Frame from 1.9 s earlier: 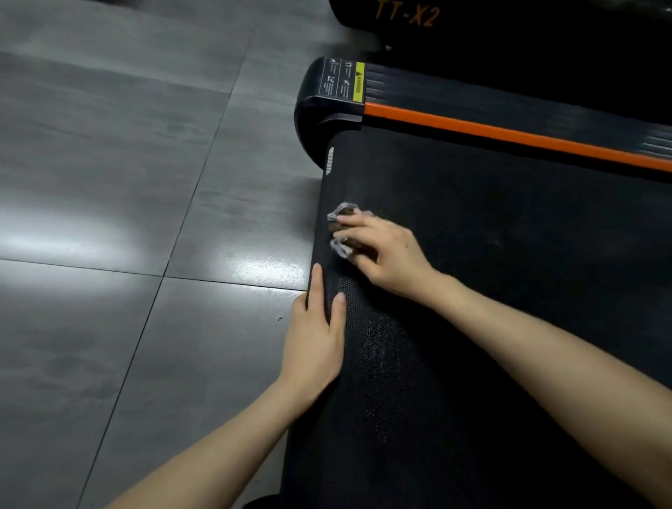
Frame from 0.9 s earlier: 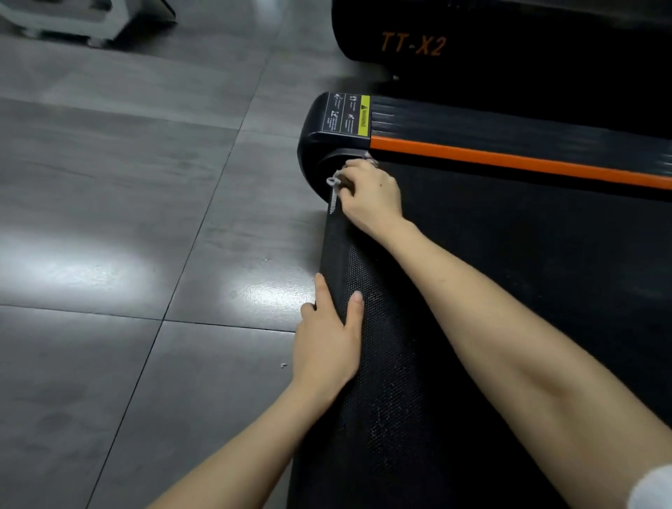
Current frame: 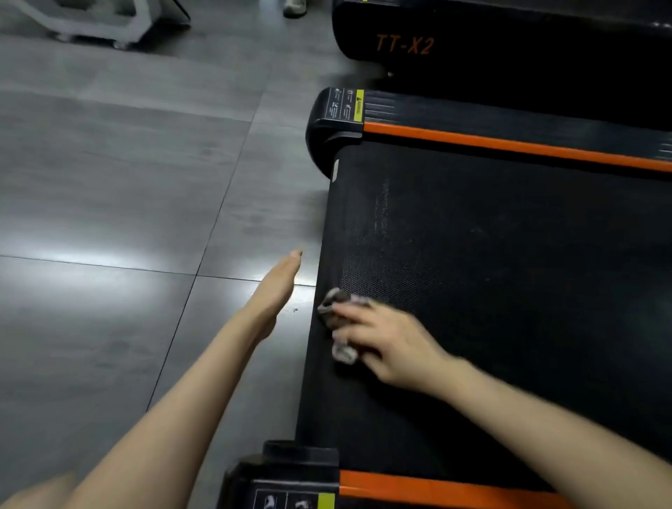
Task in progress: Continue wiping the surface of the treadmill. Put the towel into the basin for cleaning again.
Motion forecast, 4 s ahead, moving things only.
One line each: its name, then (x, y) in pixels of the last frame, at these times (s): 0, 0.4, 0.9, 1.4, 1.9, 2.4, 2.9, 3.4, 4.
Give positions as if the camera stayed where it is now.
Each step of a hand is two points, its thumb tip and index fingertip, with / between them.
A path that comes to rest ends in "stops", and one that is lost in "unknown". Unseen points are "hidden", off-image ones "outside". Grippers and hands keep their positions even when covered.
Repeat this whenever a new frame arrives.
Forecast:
brown towel with white trim: (342, 323) (320, 334) (397, 408) (430, 229) (378, 280) (363, 309) hidden hidden hidden
left hand: (299, 252)/(302, 248) (283, 264)/(293, 258) (301, 263)/(315, 266) (351, 285)/(341, 263) (319, 293)/(310, 268) (267, 374)/(273, 325) unknown
right hand: (361, 350)/(337, 340) (326, 362)/(312, 350) (405, 443)/(390, 429) (427, 231)/(415, 222) (378, 309)/(364, 287) (352, 336)/(334, 309) unknown

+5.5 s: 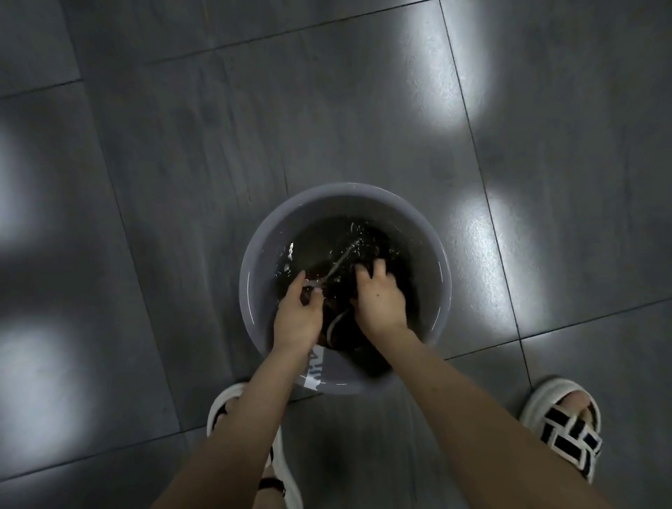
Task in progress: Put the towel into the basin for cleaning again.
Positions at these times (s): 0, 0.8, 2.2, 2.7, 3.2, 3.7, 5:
brown towel with white trim: (340, 294) (345, 281) (346, 298) (352, 312) (353, 316) (344, 330) hidden
left hand: (317, 286)/(302, 266) (317, 265)/(319, 266) (341, 251)/(348, 243) (329, 255)/(341, 260) (335, 277)/(359, 284) (332, 274)/(346, 293) unknown
right hand: (357, 293)/(361, 263) (372, 259)/(382, 264) (360, 272)/(340, 272) (371, 275)/(351, 293) (365, 293)/(361, 316) (359, 289)/(353, 319) unknown

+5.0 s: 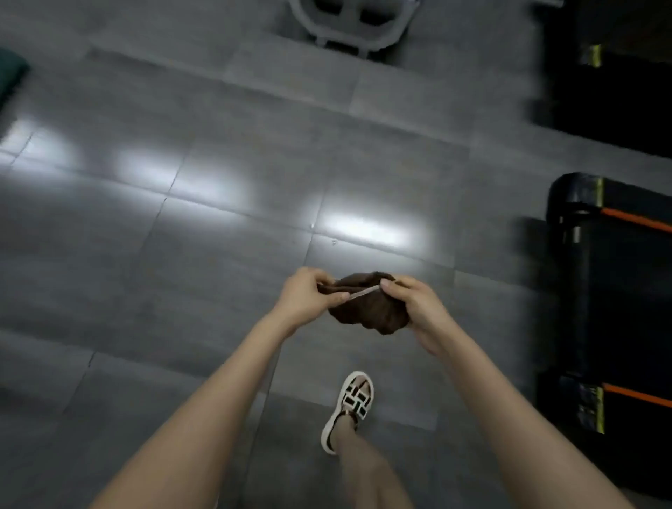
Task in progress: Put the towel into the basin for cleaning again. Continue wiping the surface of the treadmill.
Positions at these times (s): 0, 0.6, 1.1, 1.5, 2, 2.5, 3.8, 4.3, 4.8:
brown towel with white trim: (368, 302) outside outside outside outside outside outside outside outside
left hand: (350, 293)/(339, 291) outside outside outside outside outside outside outside outside
right hand: (377, 285)/(373, 290) outside outside outside outside outside outside outside outside

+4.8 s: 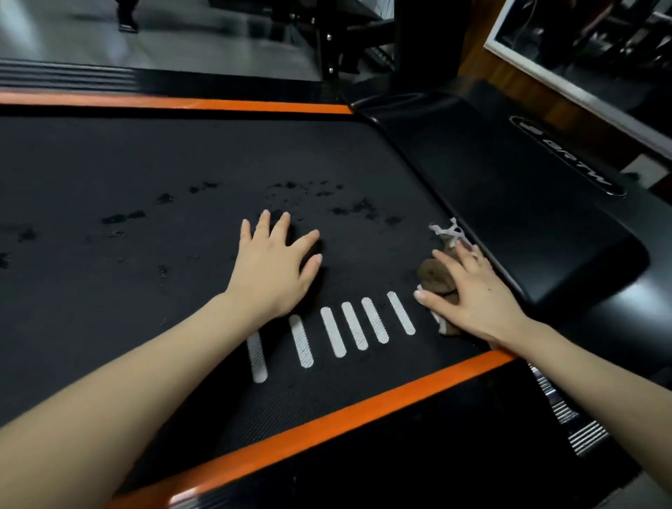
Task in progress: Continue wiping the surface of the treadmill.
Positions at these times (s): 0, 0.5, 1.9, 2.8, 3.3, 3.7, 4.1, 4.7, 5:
brown towel with white trim: (445, 275) (426, 226) (433, 246) (408, 212) (398, 198) (383, 197) (364, 199) (365, 174) (370, 176)
left hand: (318, 252)/(316, 223) (318, 208)/(311, 184) (329, 206)/(320, 194) (330, 205)/(321, 195) (303, 178)/(296, 163) (305, 176)/(299, 165) (303, 173)/(301, 160) (302, 166)/(299, 153) (284, 160)/(283, 146)
right hand: (414, 292)/(434, 249) (411, 229)/(416, 210) (406, 261)/(417, 225) (382, 177)/(389, 169) (378, 164)/(385, 162) (353, 166)/(353, 156) (333, 171)/(329, 155) (342, 141)/(350, 127) (338, 177)/(341, 146)

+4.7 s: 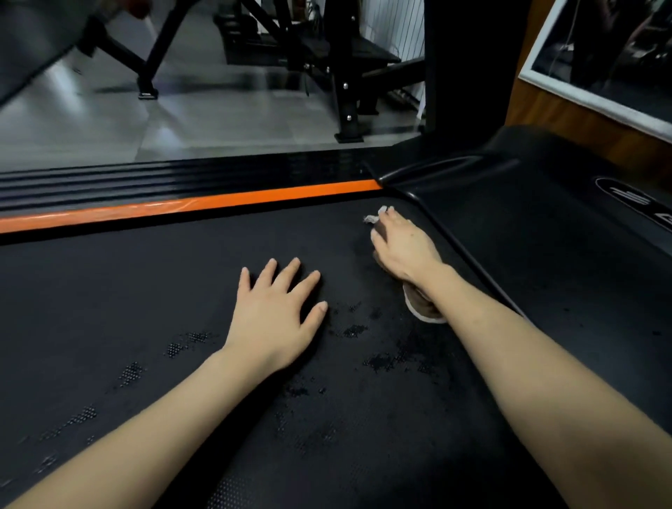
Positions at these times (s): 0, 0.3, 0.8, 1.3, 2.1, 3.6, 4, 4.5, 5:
brown towel with white trim: (406, 269) (415, 281) (370, 257) (340, 251) (473, 365) (451, 283) (463, 286) (478, 304) outside
left hand: (324, 299)/(319, 260) (300, 283)/(298, 249) (300, 282)/(298, 246) (298, 281)/(297, 247) (298, 279)/(291, 248) (316, 384)/(312, 333) (335, 339)/(327, 291) (334, 342)/(327, 291) (303, 452)/(301, 395)
right hand: (374, 231)/(382, 208) (372, 287)/(373, 237) (324, 228)/(336, 217) (300, 218)/(311, 208) (417, 328)/(406, 306) (423, 253)/(422, 246) (432, 252)/(427, 245) (449, 276)/(441, 264) outside/(381, 499)

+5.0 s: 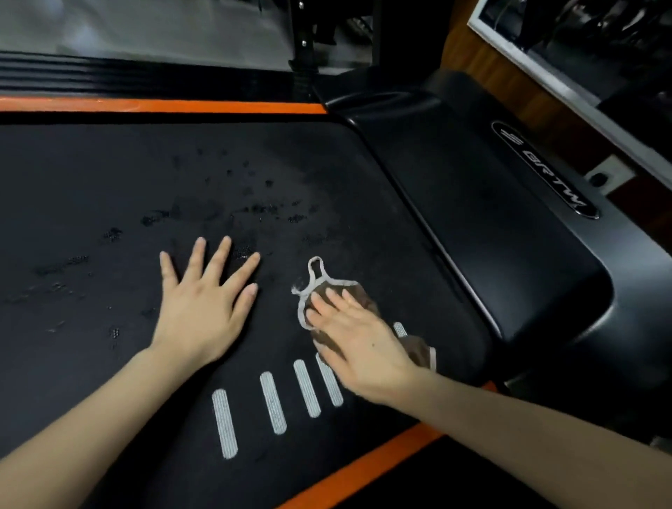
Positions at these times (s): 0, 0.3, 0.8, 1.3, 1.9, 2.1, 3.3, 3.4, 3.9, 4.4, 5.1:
brown towel with white trim: (360, 327) (440, 322) (374, 280) (343, 256) (335, 244) (331, 218) (281, 222) (287, 204) (281, 234) (257, 224) (290, 172)
left hand: (256, 284)/(254, 259) (254, 288)/(251, 257) (253, 287)/(250, 257) (251, 287)/(249, 262) (208, 238)/(204, 212) (208, 238)/(204, 211) (207, 241)/(201, 222) (206, 242)/(201, 224) (209, 242)/(205, 221) (157, 207)/(156, 181) (154, 208)/(154, 180)
right hand: (315, 340)/(309, 316) (411, 307)/(408, 284) (325, 259)/(324, 242) (292, 242)/(288, 225) (295, 216)/(289, 200) (287, 189)/(292, 181) (254, 222)/(236, 206) (258, 193)/(246, 174) (253, 222)/(237, 205) (223, 211)/(210, 192) (268, 154)/(257, 139)

